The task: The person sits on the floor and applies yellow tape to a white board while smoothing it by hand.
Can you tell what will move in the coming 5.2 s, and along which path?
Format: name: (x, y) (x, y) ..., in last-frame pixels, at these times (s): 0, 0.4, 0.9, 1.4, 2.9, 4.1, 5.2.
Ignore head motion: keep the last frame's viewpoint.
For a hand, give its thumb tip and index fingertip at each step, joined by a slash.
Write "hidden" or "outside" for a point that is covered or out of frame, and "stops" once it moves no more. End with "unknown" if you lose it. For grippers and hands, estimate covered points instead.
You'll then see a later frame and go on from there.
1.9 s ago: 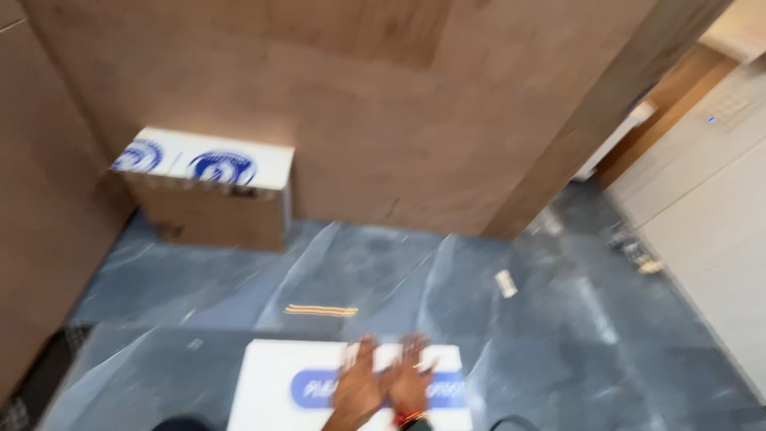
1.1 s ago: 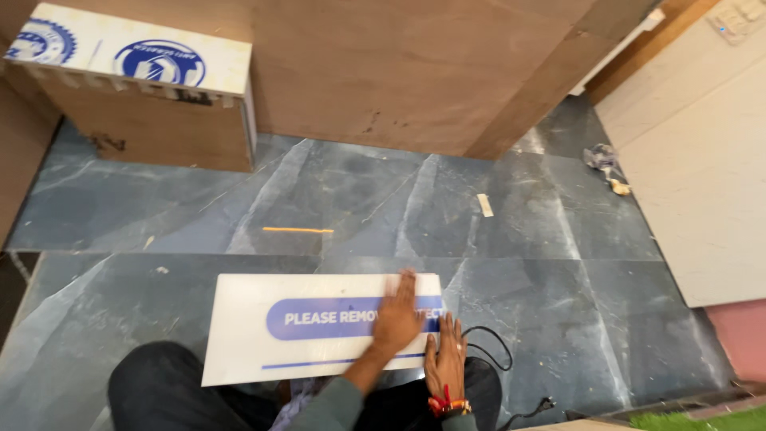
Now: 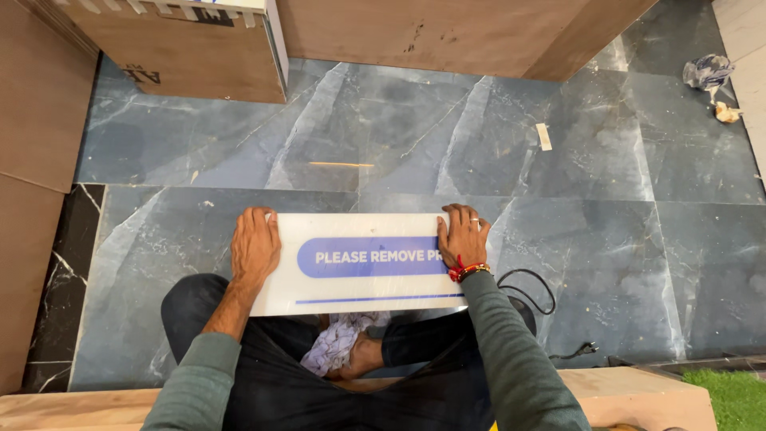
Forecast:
white board with blue lettering: (361, 262) (367, 268) (360, 265) (357, 264) (364, 263) (365, 243) (375, 267)
left hand: (274, 216)/(269, 213) (274, 224)/(268, 215) (346, 289)/(335, 254) (276, 326)/(267, 290) (252, 302)/(233, 285) (269, 298)/(250, 279) (291, 331)/(281, 289)
right hand: (440, 220)/(447, 207) (448, 229)/(465, 210) (390, 281)/(405, 246) (450, 310)/(442, 273) (478, 295)/(491, 278) outside (467, 376)/(477, 356)

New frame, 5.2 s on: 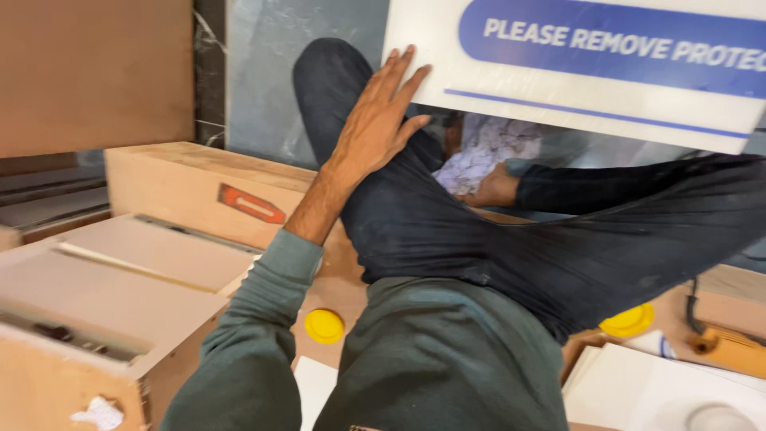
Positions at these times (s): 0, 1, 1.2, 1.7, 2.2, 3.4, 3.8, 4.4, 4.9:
roll of yellow masking tape: hidden (486, 257) (495, 263) (509, 251) (510, 253) (610, 160) (604, 167) (590, 142) hidden
left hand: (424, 125)/(421, 68) (434, 216)/(453, 172) (453, 228)/(489, 184) (499, 265)/(503, 238) (480, 243)/(495, 225) (684, 126)/(669, 117) (707, 102)/(698, 81) (685, 106)/(728, 66) (666, 128)/(682, 107)
right hand: (626, 226)/(651, 207) (472, 298)/(502, 259) (475, 300)/(516, 277) (493, 290)/(538, 271) (510, 296)/(540, 274) (635, 159)/(647, 141) (644, 144)/(621, 142) (616, 133)/(607, 125) (623, 141)/(638, 123)

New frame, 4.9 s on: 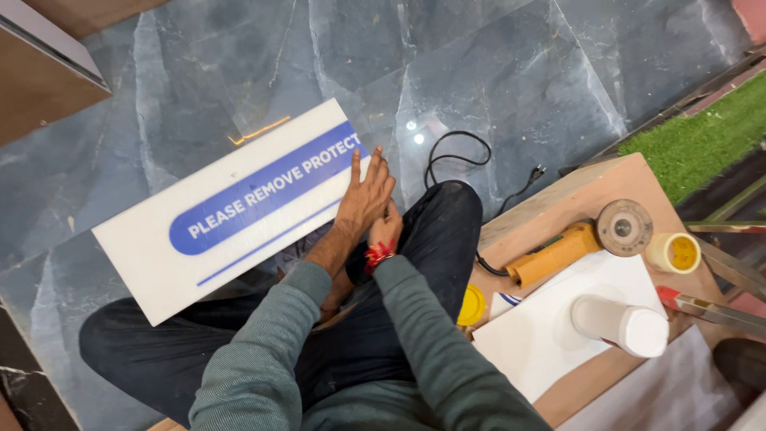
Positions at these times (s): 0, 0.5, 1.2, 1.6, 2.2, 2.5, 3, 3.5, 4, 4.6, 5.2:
white board with blue lettering: (244, 208) (244, 208) (244, 208) (244, 208) (244, 208) (244, 208) (244, 208) (249, 204) (278, 196) (282, 191) (275, 191)
roll of yellow masking tape: hidden hidden (206, 352) (214, 337) (224, 319) (205, 333) (285, 317) (262, 297) (383, 156) (386, 136) (367, 181)
left hand: (384, 193)/(380, 179) (372, 199)/(390, 169) (160, 333)/(149, 331) (150, 302)/(123, 298) (178, 313)/(163, 282) (169, 297)/(157, 275) (176, 327)/(138, 294) (164, 300)/(158, 293) (159, 259)/(133, 252) (150, 244)/(105, 233) (197, 316)/(193, 297)
right hand: (378, 209)/(378, 193) (344, 258)/(337, 254) (208, 328)/(208, 318) (222, 301)/(217, 288) (209, 298)/(210, 311) (193, 340)/(196, 343) (286, 312)/(276, 273) (264, 308)/(259, 258) (359, 174)/(373, 125) (370, 160)/(388, 115) (365, 199)/(347, 165)

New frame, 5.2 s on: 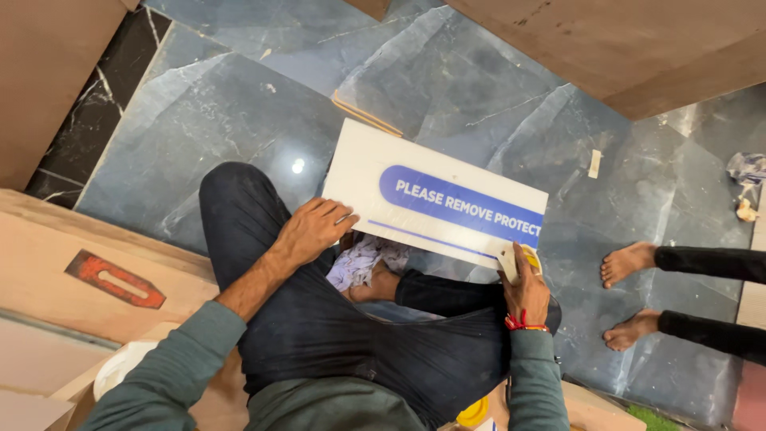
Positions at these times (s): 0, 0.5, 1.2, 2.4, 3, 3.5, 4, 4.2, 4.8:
roll of yellow masking tape: (519, 263) (421, 232) hidden (401, 183) (415, 206) (418, 201) (399, 197) (365, 183) (381, 175)
left hand: (340, 228)/(354, 214) (415, 240)/(403, 218) (344, 133)/(318, 135) (352, 143)/(318, 141) (333, 134)/(334, 148) (330, 123)/(328, 138) (350, 148)/(336, 140) (359, 181)/(345, 176) (346, 156)/(325, 158)
right hand: (500, 271)/(519, 241) (417, 249)/(430, 200) (345, 143)/(360, 154) (379, 181)/(380, 177) (389, 201)/(389, 197) (392, 198)/(392, 190) (384, 197)/(389, 157) (362, 194)/(359, 149) (344, 162)/(356, 175)

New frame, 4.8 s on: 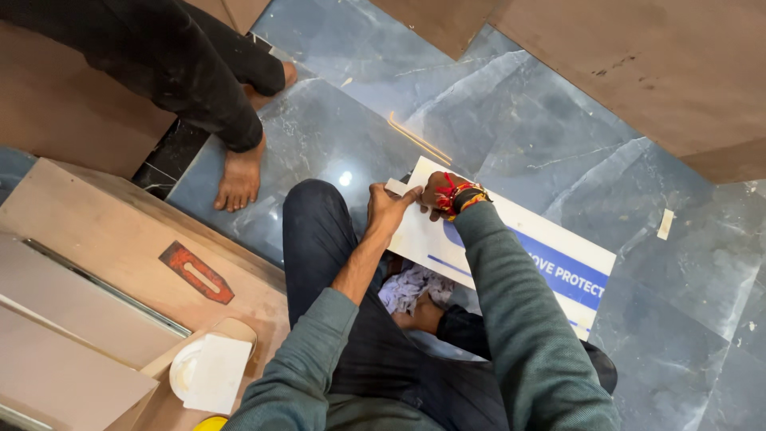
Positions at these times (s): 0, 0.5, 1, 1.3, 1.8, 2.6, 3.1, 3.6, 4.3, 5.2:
roll of yellow masking tape: (455, 221) (469, 217) (491, 252) (491, 254) (491, 253) (415, 251) (423, 234) (431, 218) (496, 245) (511, 285)
left hand: (418, 196)/(395, 194) (424, 193)/(393, 187) (399, 182)/(397, 193) (398, 182)/(398, 197) (418, 187)/(393, 192) (389, 228)/(382, 233) (392, 212)/(372, 209) (400, 216)/(368, 207) (373, 212)/(375, 216) (396, 200)/(382, 200)
right hand: (416, 201)/(426, 215) (443, 214)/(442, 208) (464, 249)/(464, 240) (465, 248)/(465, 239) (465, 249)/(466, 234) (415, 263)/(410, 236) (403, 224)/(409, 237) (407, 231)/(401, 225) (468, 242)/(470, 236) (497, 284)/(499, 272)

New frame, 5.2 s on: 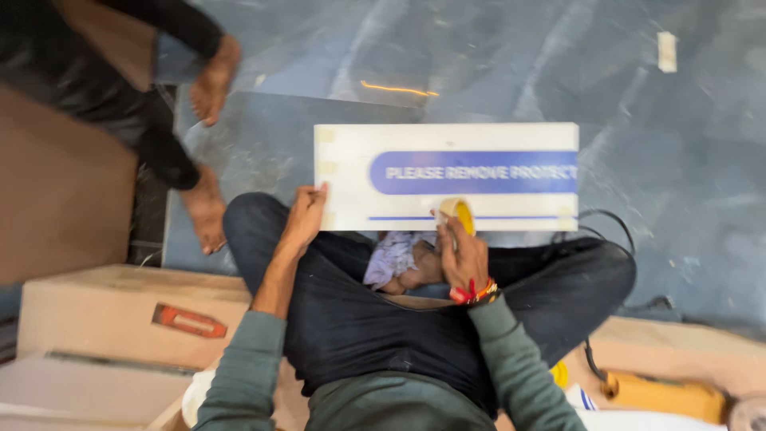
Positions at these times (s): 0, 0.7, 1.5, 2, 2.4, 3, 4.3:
roll of yellow masking tape: (457, 220) (513, 256) (493, 261) (484, 269) (474, 277) (460, 257) (476, 258)
left hand: (327, 185)/(320, 189) (529, 228)/(521, 220) (522, 235)/(557, 211) (534, 227)/(563, 209) (495, 271)/(488, 251) (480, 183)/(483, 177) (517, 202)/(511, 173)
right hand: (441, 225)/(442, 212) (512, 247)/(509, 241) (502, 243)/(496, 227) (489, 254)/(499, 243) (481, 277)/(502, 255) (469, 247)/(464, 247) (489, 241)/(479, 237)

